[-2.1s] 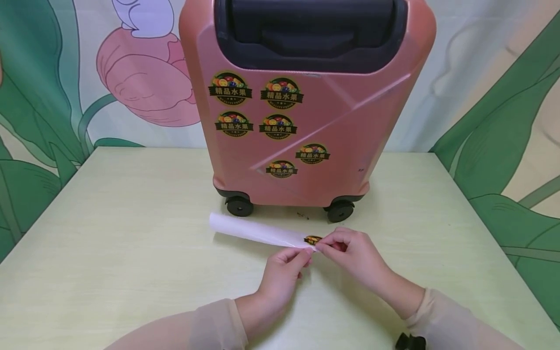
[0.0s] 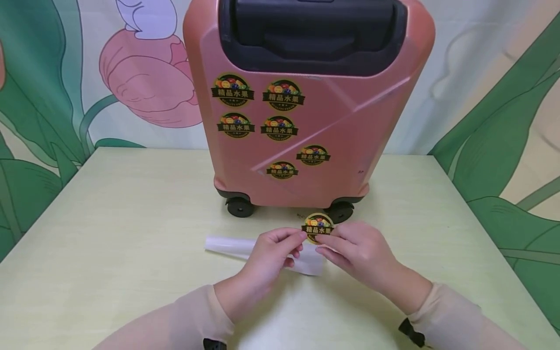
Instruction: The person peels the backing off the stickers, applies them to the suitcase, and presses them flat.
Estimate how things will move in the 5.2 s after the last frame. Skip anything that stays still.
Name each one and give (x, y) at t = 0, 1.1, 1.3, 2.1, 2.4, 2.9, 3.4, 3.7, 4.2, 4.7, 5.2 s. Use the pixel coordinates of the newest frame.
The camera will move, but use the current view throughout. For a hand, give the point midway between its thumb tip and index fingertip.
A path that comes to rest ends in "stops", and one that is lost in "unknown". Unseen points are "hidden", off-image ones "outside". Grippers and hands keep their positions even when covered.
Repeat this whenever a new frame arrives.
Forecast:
round black and gold fruit sticker: (318, 228) (325, 201) (329, 195) (352, 145) (353, 141) (350, 138) stops
left hand: (306, 232) (309, 210) (309, 204) (323, 102) (330, 108) (328, 112) unknown
right hand: (316, 235) (339, 205) (343, 197) (365, 154) (365, 150) (363, 148) stops

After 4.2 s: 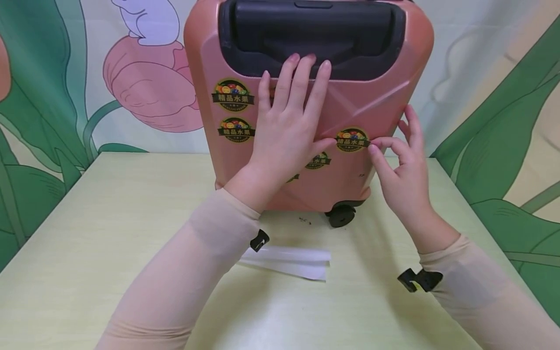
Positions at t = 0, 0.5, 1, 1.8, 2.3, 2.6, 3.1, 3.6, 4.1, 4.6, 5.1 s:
right hand: (363, 151) (363, 152) (363, 150) (333, 167) (324, 170) (334, 170) (351, 169) (330, 165) (341, 162) (334, 155) (328, 162)

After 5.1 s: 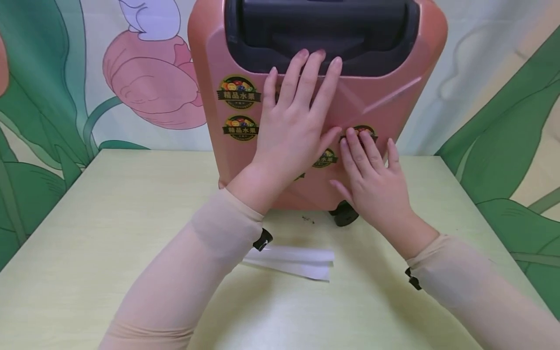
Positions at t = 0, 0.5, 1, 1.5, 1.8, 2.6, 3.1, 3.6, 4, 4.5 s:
white curled sticker backing sheet: (273, 259) (273, 259) (273, 259) (273, 259) (273, 259) (273, 259) (273, 259) (274, 263) (272, 258) (275, 273)
right hand: (334, 160) (327, 171) (342, 168) (346, 168) (334, 161) (345, 196) (333, 237) (329, 242) (328, 229) (325, 235)

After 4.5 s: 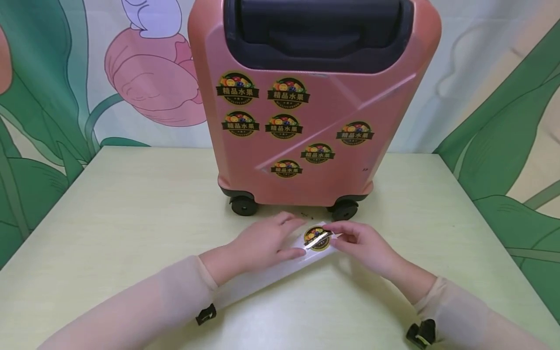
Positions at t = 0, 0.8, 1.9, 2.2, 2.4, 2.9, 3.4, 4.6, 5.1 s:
white curled sticker backing sheet: (273, 266) (281, 281) (281, 283) (281, 280) (288, 271) (280, 251) (272, 251) stops
round black and gold fruit sticker: (318, 238) (319, 230) (315, 234) (321, 227) (324, 227) (327, 231) (328, 230) (327, 221) (328, 223)
left hand: (304, 236) (310, 241) (311, 244) (306, 246) (293, 252) (278, 240) (273, 233) (316, 222) (311, 221)
right hand: (322, 231) (312, 240) (313, 240) (319, 234) (325, 229) (329, 225) (332, 221) (319, 227) (321, 222)

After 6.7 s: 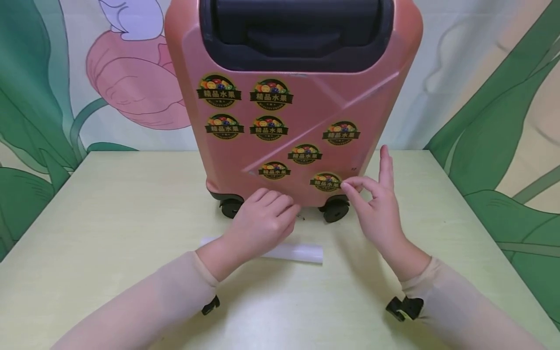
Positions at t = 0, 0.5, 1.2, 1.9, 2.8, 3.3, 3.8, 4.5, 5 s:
round black and gold fruit sticker: (326, 182) (327, 176) (326, 174) stops
left hand: (296, 208) (301, 204) (306, 201) (307, 198) (309, 189) (315, 180) (302, 84) unknown
right hand: (339, 190) (339, 181) (336, 179) (336, 175) (340, 178) (327, 195) (314, 199) (315, 185) (333, 183)

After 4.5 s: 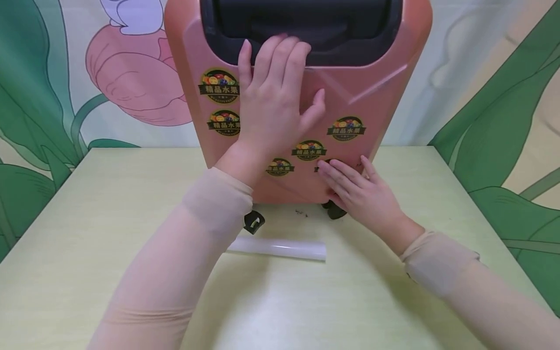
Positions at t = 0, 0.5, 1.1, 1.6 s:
right hand: (319, 181) (337, 180) (328, 190) (346, 187)

